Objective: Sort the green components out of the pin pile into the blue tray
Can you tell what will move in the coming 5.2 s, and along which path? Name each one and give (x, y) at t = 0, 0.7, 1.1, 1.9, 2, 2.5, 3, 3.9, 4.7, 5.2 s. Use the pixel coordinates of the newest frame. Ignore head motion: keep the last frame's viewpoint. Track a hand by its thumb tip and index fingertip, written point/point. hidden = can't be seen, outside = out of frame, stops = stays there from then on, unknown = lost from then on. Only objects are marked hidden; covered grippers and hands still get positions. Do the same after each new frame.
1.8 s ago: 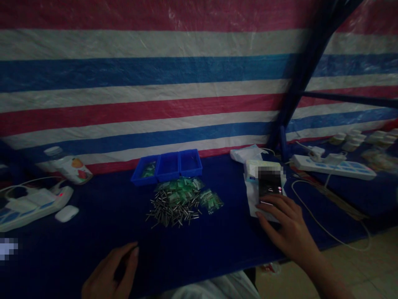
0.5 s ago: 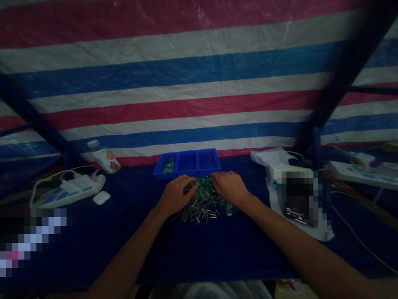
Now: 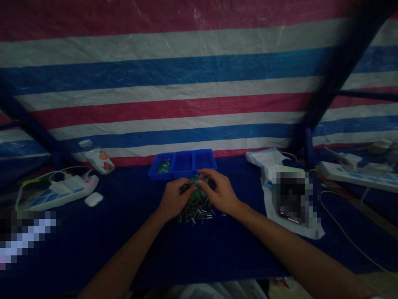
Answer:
first bunch of green components: (195, 182) (194, 182) (194, 182) (151, 194) (151, 194) (149, 198) (150, 187) (165, 165) hidden hidden
left hand: (195, 186)/(196, 187) (194, 185)/(195, 186) (194, 184)/(195, 188) (158, 179)/(154, 178) (155, 189)/(151, 185) (152, 205)/(151, 194) (157, 187)/(155, 185) (169, 164)/(173, 160) (188, 183)/(191, 178) (197, 182)/(198, 182)
right hand: (199, 181)/(195, 174) (197, 183)/(198, 186) (196, 185)/(202, 191) (202, 185)/(200, 187) (202, 185)/(200, 187) (204, 182)/(202, 185) (207, 186)/(201, 188) (202, 191)/(197, 183) (204, 184)/(199, 185) (203, 175)/(200, 175)

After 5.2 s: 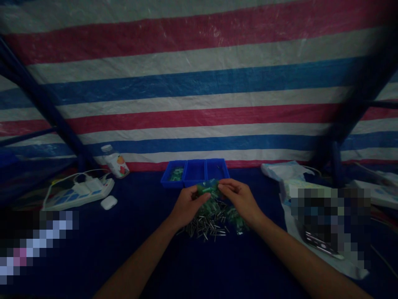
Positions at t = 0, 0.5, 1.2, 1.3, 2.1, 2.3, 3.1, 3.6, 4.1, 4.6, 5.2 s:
second bunch of green components: (208, 189) (207, 189) (167, 176) hidden hidden hidden hidden hidden hidden hidden hidden
left hand: (210, 194)/(211, 193) (209, 193)/(208, 195) (167, 175)/(169, 168) (168, 178)/(170, 169) (184, 183)/(180, 177) (181, 178)/(176, 171) (194, 202)/(200, 199) (199, 199)/(206, 197) (201, 194)/(203, 183) (207, 196)/(205, 200) (207, 197)/(204, 201)
right hand: (217, 187)/(214, 186) (212, 196)/(218, 202) (211, 195)/(210, 198) (212, 196)/(211, 198) (225, 211)/(221, 208) (299, 242)/(299, 223) (214, 202)/(209, 197) (209, 198)/(206, 193) (211, 191)/(208, 189) (211, 195)/(212, 197) (211, 197)/(214, 200)

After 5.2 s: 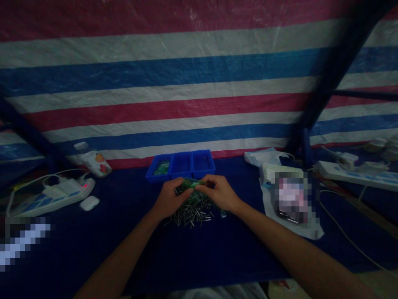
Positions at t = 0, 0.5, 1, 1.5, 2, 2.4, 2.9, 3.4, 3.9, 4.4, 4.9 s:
right hand: (195, 186)/(199, 190) (194, 187)/(199, 190) (194, 188)/(199, 190) (198, 188)/(197, 190) (197, 189)/(196, 191) (198, 193)/(197, 193) stops

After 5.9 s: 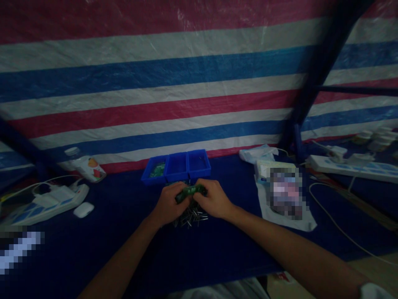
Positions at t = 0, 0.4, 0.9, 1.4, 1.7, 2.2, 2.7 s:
third bunch of green components: (189, 191) (189, 189) (189, 191) (188, 190) (187, 189) (181, 187) (156, 159)
left hand: (191, 193)/(189, 197) (190, 191)/(188, 196) (191, 193)/(189, 199) (188, 192)/(188, 196) (186, 190)/(186, 194) (181, 183)/(181, 183) (155, 161)/(155, 160)
right hand: (196, 193)/(199, 197) (195, 192)/(193, 191) (196, 193)/(197, 194) (194, 193)/(189, 189) (194, 192)/(195, 194) (192, 191)/(192, 191) (195, 192)/(201, 192)

